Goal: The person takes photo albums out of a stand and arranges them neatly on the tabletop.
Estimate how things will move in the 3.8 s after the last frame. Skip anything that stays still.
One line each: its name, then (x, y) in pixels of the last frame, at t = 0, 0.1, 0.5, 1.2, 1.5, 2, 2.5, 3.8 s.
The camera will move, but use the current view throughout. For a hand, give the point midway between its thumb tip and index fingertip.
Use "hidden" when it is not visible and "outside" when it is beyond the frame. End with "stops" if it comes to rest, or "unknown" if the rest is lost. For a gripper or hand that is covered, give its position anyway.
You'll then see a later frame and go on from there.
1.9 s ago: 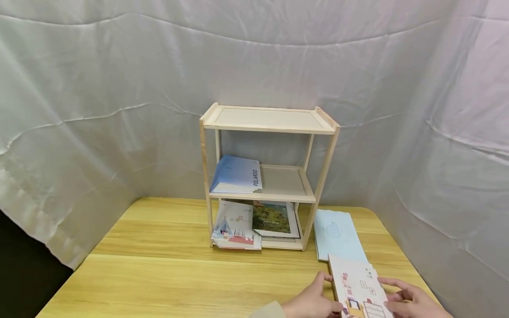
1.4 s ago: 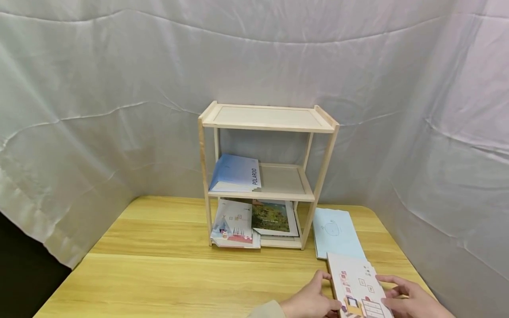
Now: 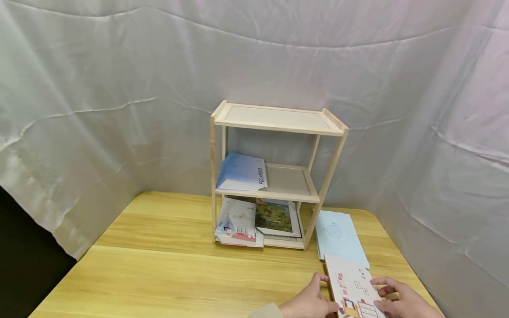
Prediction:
left hand: (337, 294) (337, 294) (337, 293) (336, 293) (336, 295) (322, 287) (301, 266) (275, 231)
right hand: (372, 293) (372, 293) (373, 294) (373, 293) (372, 293) (369, 287) (364, 275) (342, 258)

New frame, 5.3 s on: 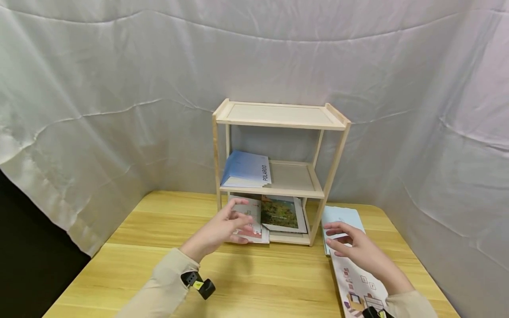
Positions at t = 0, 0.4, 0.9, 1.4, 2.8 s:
left hand: (252, 211) (249, 208) (245, 204) (237, 199) (229, 186)
right hand: (326, 236) (322, 230) (316, 225) (307, 212) (277, 172)

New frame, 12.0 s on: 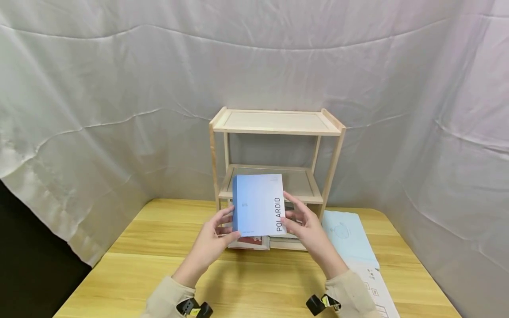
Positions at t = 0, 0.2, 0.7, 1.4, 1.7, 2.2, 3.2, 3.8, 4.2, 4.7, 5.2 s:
blue gradient Polaroid album: (259, 205) (260, 208) (262, 218) (266, 232) (268, 239) (269, 245) (271, 252) (276, 254) (279, 258) (283, 261) (286, 264)
left hand: (239, 218) (239, 223) (241, 232) (245, 247) (247, 252) (249, 259) (253, 265) (258, 268) (262, 272) (265, 275) (269, 277)
right hand: (284, 205) (284, 209) (286, 219) (290, 234) (291, 239) (292, 245) (294, 252) (298, 254) (301, 257) (305, 260) (308, 265)

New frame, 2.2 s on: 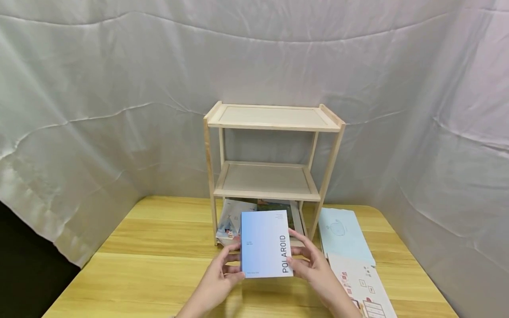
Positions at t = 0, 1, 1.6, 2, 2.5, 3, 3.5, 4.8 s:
blue gradient Polaroid album: (266, 244) (268, 251) (273, 253) (276, 257) (280, 260) (283, 263) (285, 265) (285, 271)
left hand: (246, 258) (249, 265) (254, 268) (258, 272) (261, 275) (265, 277) (268, 279) (269, 285)
right hand: (289, 244) (291, 250) (295, 253) (298, 256) (302, 259) (305, 263) (307, 264) (306, 272)

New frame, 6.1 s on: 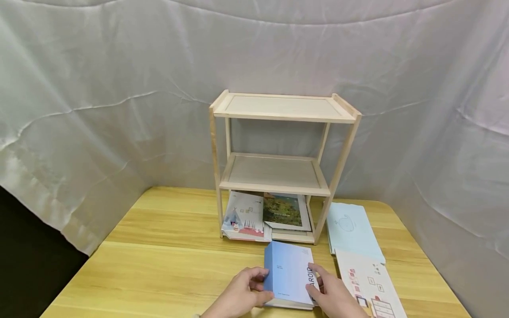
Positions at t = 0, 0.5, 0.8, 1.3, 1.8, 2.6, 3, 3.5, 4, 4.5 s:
left hand: (273, 284) (272, 286) (272, 287) (272, 289) (273, 287) (273, 290) (275, 292) (267, 262) (267, 240) (267, 221)
right hand: (306, 278) (306, 279) (307, 279) (305, 281) (307, 285) (306, 287) (304, 289) (305, 265) (301, 245) (295, 226)

